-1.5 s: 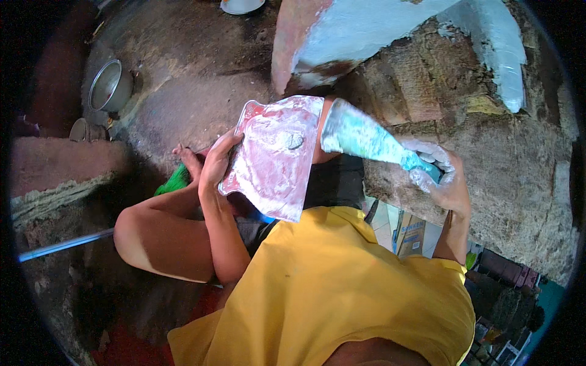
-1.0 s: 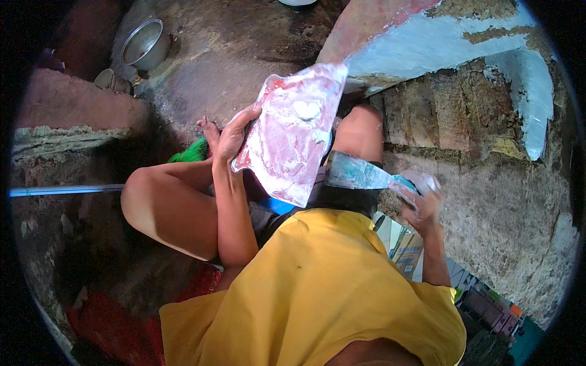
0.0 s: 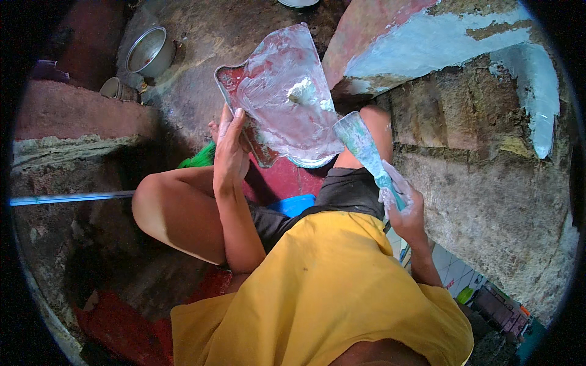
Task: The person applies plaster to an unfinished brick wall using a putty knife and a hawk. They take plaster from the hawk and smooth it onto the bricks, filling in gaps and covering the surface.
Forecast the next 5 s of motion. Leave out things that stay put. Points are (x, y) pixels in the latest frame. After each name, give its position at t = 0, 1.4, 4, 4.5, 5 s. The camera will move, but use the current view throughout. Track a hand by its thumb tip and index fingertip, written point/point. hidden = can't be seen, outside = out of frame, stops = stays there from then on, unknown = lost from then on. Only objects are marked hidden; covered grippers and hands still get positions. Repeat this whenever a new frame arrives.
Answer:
red plaster-covered tray (hawk): (279, 98) (309, 117) (314, 125) stops
putty knife with teal handle: (371, 157) (542, 161) hidden hidden hidden
left hand: (240, 111)/(242, 95) (265, 120)/(267, 107) (279, 118)/(284, 108) stops
right hand: (387, 194)/(386, 169) (554, 215)/(556, 192) unknown

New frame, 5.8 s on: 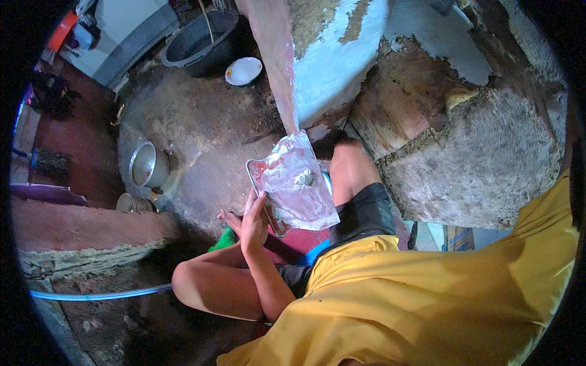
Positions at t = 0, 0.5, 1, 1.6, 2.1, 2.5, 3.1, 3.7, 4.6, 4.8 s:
red plaster-covered tray (hawk): (293, 183) (287, 190) stops
putty knife with teal handle: (498, 31) (518, 52) (403, 89) (408, 76) (423, 87) (410, 81) (438, 92) (451, 86) (447, 72) (459, 85)
right hand: (426, 44)/(423, 27) (491, 67)/(492, 40) (424, 139)/(421, 116) (421, 128)/(421, 113) (435, 145)/(435, 125) (426, 141)/(423, 121) (456, 154)/(454, 133) (468, 132)/(463, 110) (470, 124)/(460, 103) (477, 139)/(472, 115)

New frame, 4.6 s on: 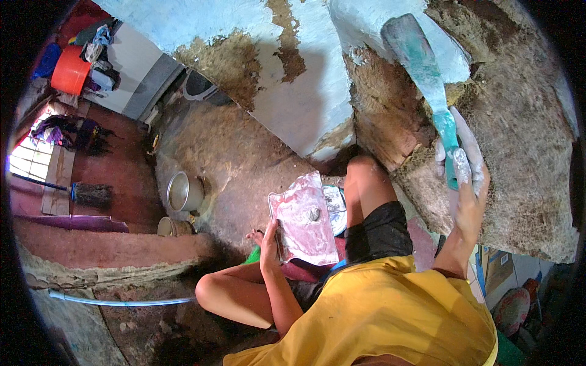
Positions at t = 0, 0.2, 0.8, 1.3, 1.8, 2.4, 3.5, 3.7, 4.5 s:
red plaster-covered tray (hawk): (303, 219) (302, 220) (303, 220) (303, 220) (304, 220) (303, 221) (286, 229) (265, 236) (268, 218)
putty knife with teal handle: (432, 91) (447, 107) (437, 113) (436, 105) (433, 110) (436, 123) (327, 219) (329, 223) (349, 222)
left hand: (275, 222)/(284, 216) (273, 224)/(279, 219) (273, 225)/(275, 219) (273, 224)/(277, 219) (272, 224)/(277, 219) (271, 224)/(278, 220) (259, 234)/(267, 224) (249, 244)/(263, 232) (247, 237)/(252, 226)
right hand: (462, 156)/(455, 126) (470, 175)/(468, 140) (459, 182)/(458, 151) (460, 172)/(459, 146) (453, 166)/(451, 138) (451, 178)/(455, 155) (357, 230)/(348, 218) (357, 228)/(349, 220) (373, 232)/(365, 219)

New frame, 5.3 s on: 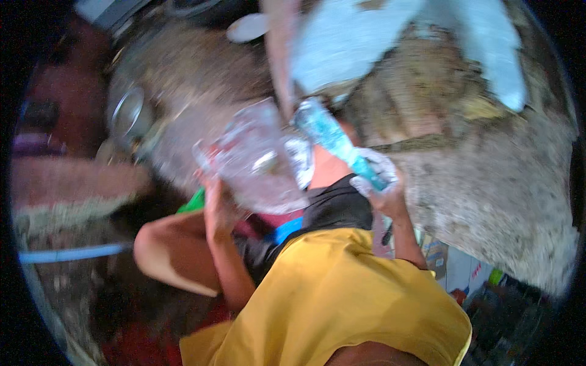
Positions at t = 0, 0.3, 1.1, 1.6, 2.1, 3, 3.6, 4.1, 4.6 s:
red plaster-covered tray (hawk): (252, 160) (247, 159) (251, 162) (254, 161) (255, 162) (263, 162) (276, 164) (277, 163) (285, 167)
putty knife with teal handle: (339, 144) (439, 124) (442, 106) (439, 104) (440, 107) (443, 130) (527, 84) (508, 45) (507, 53)
left hand: (218, 177)/(222, 163) (211, 176)/(213, 162) (217, 175)/(212, 166) (217, 173)/(207, 169) (221, 174)/(216, 166) (226, 170)/(232, 160) (240, 159)/(255, 150) (242, 158)/(256, 150) (249, 160)/(262, 152)
right hand: (357, 178)/(359, 154) (425, 173)/(432, 142) (425, 136)/(433, 118) (419, 131)/(427, 115) (423, 136)/(432, 120) (438, 176)/(448, 150) unknown

